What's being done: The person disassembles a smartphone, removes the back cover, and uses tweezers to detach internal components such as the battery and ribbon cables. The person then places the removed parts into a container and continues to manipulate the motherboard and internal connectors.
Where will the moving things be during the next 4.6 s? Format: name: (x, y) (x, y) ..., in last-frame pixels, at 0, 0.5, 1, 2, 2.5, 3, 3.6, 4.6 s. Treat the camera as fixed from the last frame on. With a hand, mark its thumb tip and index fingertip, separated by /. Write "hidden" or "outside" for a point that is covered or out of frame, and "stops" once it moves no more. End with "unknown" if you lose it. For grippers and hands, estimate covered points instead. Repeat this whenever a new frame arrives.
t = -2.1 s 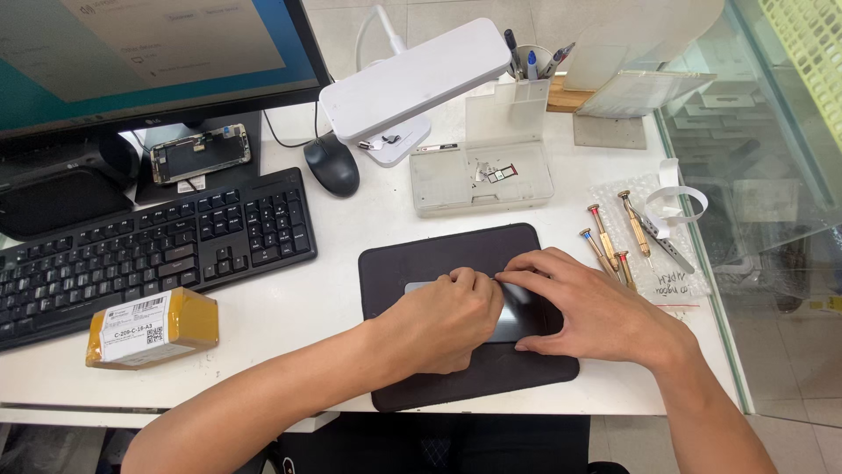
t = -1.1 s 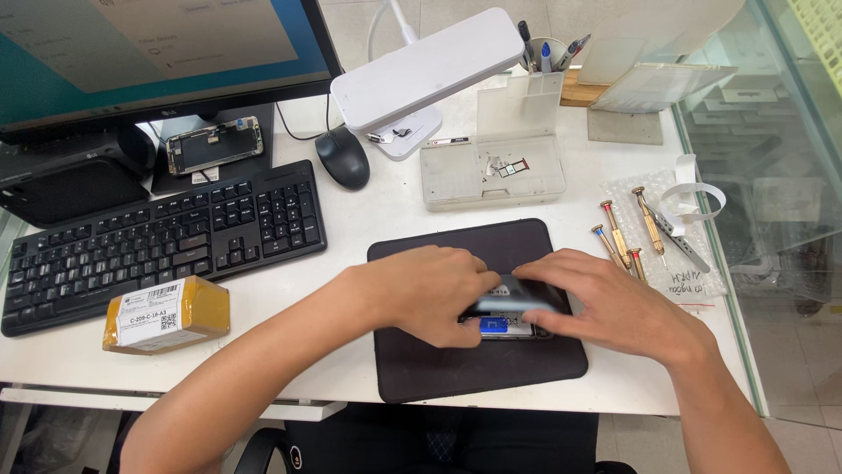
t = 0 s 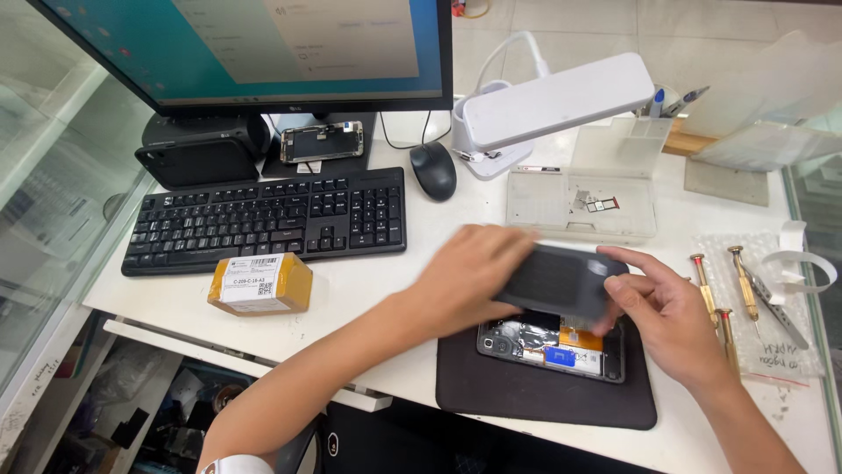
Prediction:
dark gray phone back cover: (550, 279) (503, 272) (373, 215) (362, 215) stops
smartphone body: (550, 345) (550, 345) (550, 345) (533, 328) (505, 315) (481, 311) (487, 294) (543, 321)
bunch of SIM ejector pins: (470, 155) (470, 155) (470, 155) (470, 155) (470, 155) (450, 150) (465, 147) (657, 296)
left hand: (513, 315)/(533, 237) (491, 314)/(500, 242) (371, 245)/(359, 174) (490, 359)/(506, 307) (471, 321)/(473, 302) (480, 320)/(475, 301) (479, 316)/(477, 294) (529, 332)/(528, 308)
right hand: (609, 285)/(596, 256) (589, 291)/(589, 269) (717, 274)/(723, 257) (567, 355)/(554, 314) (552, 337)/(541, 299) (466, 159)/(471, 149) (481, 158)/(487, 155) (686, 307)/(691, 295)

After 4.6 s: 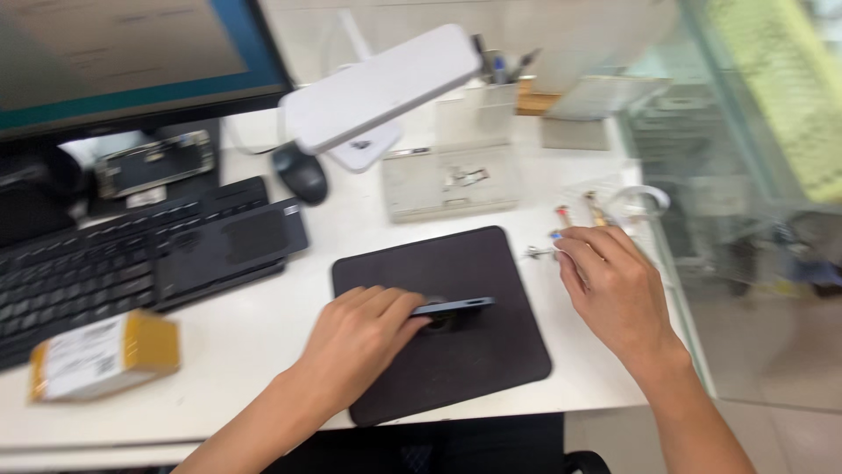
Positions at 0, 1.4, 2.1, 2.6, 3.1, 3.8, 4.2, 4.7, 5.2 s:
smartphone body: (432, 311) (541, 383) (362, 275) (376, 266) (399, 267) (397, 257) (406, 260) (370, 259) (416, 291)
bunch of SIM ejector pins: (539, 252) (536, 231) stops
left hand: (425, 322)/(419, 300) (564, 397)/(558, 374) (360, 271)/(352, 253) (398, 261)/(390, 230) (432, 262)/(424, 232) (434, 257)/(422, 234) (445, 260)/(429, 240) (391, 259)/(377, 243) (419, 297)/(408, 286)
right hand: (563, 257)/(564, 245) (633, 374)/(633, 369) (611, 363)/(608, 351) (603, 370)/(600, 359) (598, 370)/(601, 364) (599, 369)/(595, 363) (607, 371)/(605, 369) (615, 361)/(615, 363) (653, 366)/(660, 363)

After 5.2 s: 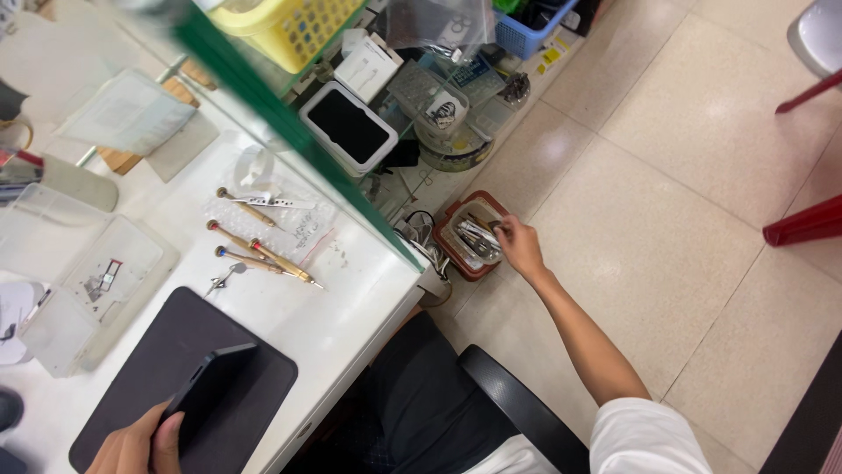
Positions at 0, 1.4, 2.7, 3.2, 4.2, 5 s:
smartphone body: (200, 392) outside (136, 473) (136, 473) outside outside
thin metal pry card: (497, 228) outside outside outside outside outside
left hand: (180, 410)/(166, 409) outside/(105, 464) outside/(133, 462) (156, 473)/(135, 460) outside/(123, 466) outside
right hand: (494, 226)/(498, 217) (145, 460)/outside (153, 464)/(134, 466) (152, 461)/(134, 463) (145, 467)/(124, 471) (149, 467)/(131, 471)

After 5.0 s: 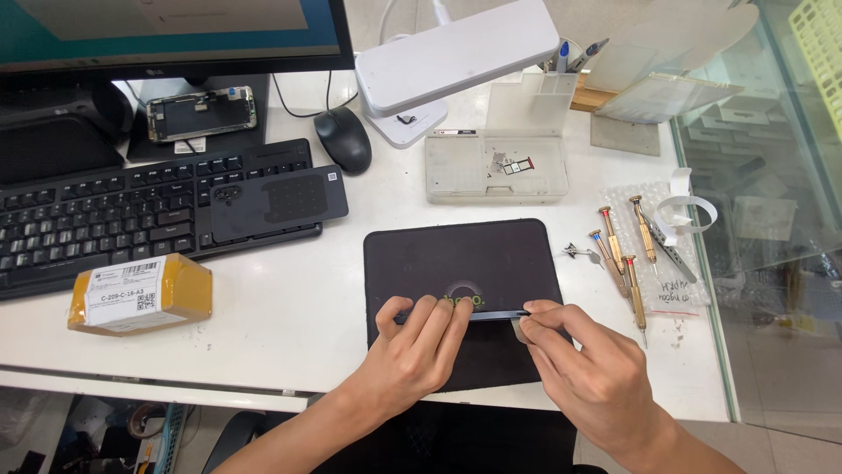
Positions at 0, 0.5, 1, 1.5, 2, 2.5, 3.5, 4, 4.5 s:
smartphone body: (472, 317) (459, 307) (413, 293) (464, 319) (469, 317) (466, 316) (472, 326) (464, 307) (481, 318)
thin metal pry card: (520, 330) (534, 354) (554, 323) (570, 296) stops
left hand: (443, 319)/(460, 299) (443, 321)/(446, 286) (389, 312)/(384, 289) (437, 330)/(423, 300) (450, 320)/(437, 283) (462, 329)/(462, 286) (466, 329)/(465, 231) (500, 319)/(433, 245) (512, 333)/(468, 270)
right hand: (523, 330)/(525, 322) (536, 339)/(541, 331) (553, 309)/(565, 271) (505, 335)/(489, 303) (510, 341)/(494, 311) (501, 339)/(472, 300) (476, 311)/(455, 282) (507, 327)/(491, 289) (528, 361)/(502, 297)

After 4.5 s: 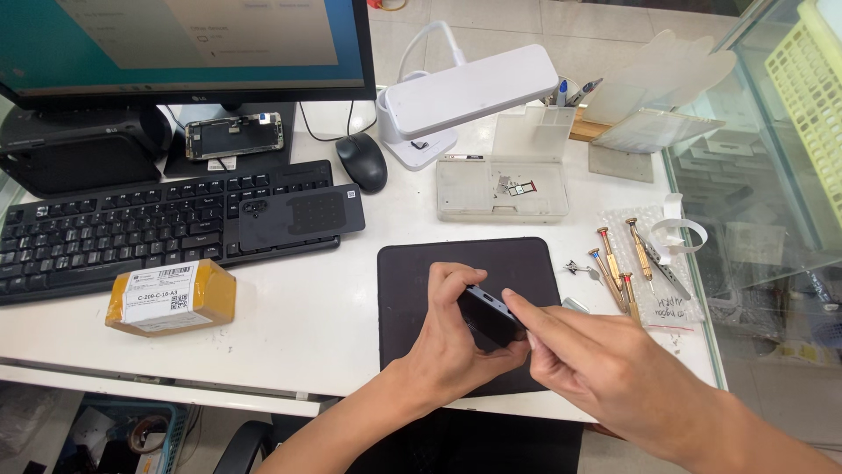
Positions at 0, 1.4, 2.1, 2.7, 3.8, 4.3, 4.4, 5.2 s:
smartphone body: (491, 317) (507, 319) (507, 324) (513, 338) (510, 355) (488, 342) (483, 335) (466, 300)
left hand: (518, 336)/(481, 272) (530, 347)/(503, 258) (521, 361)/(500, 267) (495, 338)/(513, 283) (501, 346)/(531, 309) (496, 377)/(499, 324) (497, 366)/(487, 300) (497, 352)/(470, 258)
right hand: (535, 356)/(511, 296) (572, 367)/(518, 302) (547, 329)/(486, 277) (570, 359)/(536, 326) (563, 390)/(587, 379) (511, 348)/(500, 339) (508, 322)/(491, 301) (495, 339)/(484, 279)

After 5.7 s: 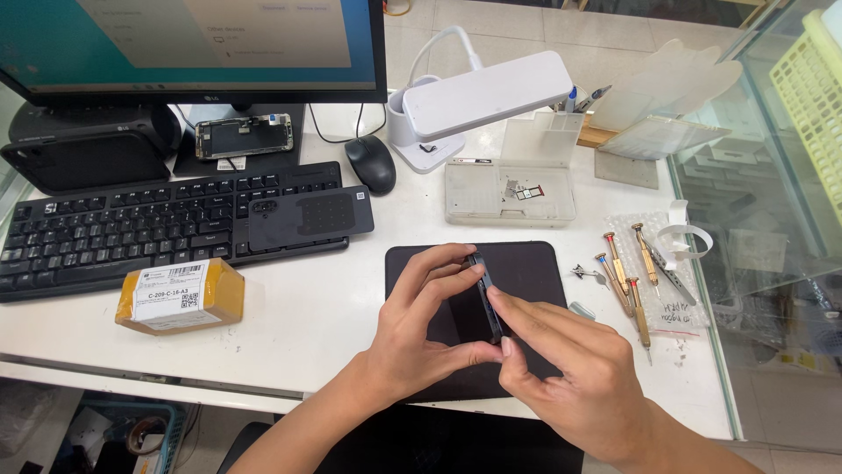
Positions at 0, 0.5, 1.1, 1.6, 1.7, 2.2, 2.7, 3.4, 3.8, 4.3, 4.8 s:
smartphone body: (476, 303) (471, 303) (470, 309) (470, 315) (469, 320) (457, 326) (461, 319) (484, 265) stops
left hand: (505, 358)/(481, 270) (482, 345)/(461, 265) (498, 372)/(509, 345) (484, 395)/(476, 330) (463, 356)/(447, 292) (444, 341)/(470, 301) (460, 352)/(463, 282) (496, 326)/(461, 233) (498, 322)/(460, 227) (496, 326)/(464, 229) (495, 325)/(467, 222)
right hand: (503, 342)/(496, 288) (501, 338)/(491, 286) (510, 365)/(498, 314) (508, 382)/(500, 349) (502, 390)/(496, 356) (486, 420)/(480, 392) (496, 410)/(496, 391) (508, 271)/(508, 193) (510, 256)/(509, 193) (513, 242)/(508, 199) (526, 240)/(517, 219)

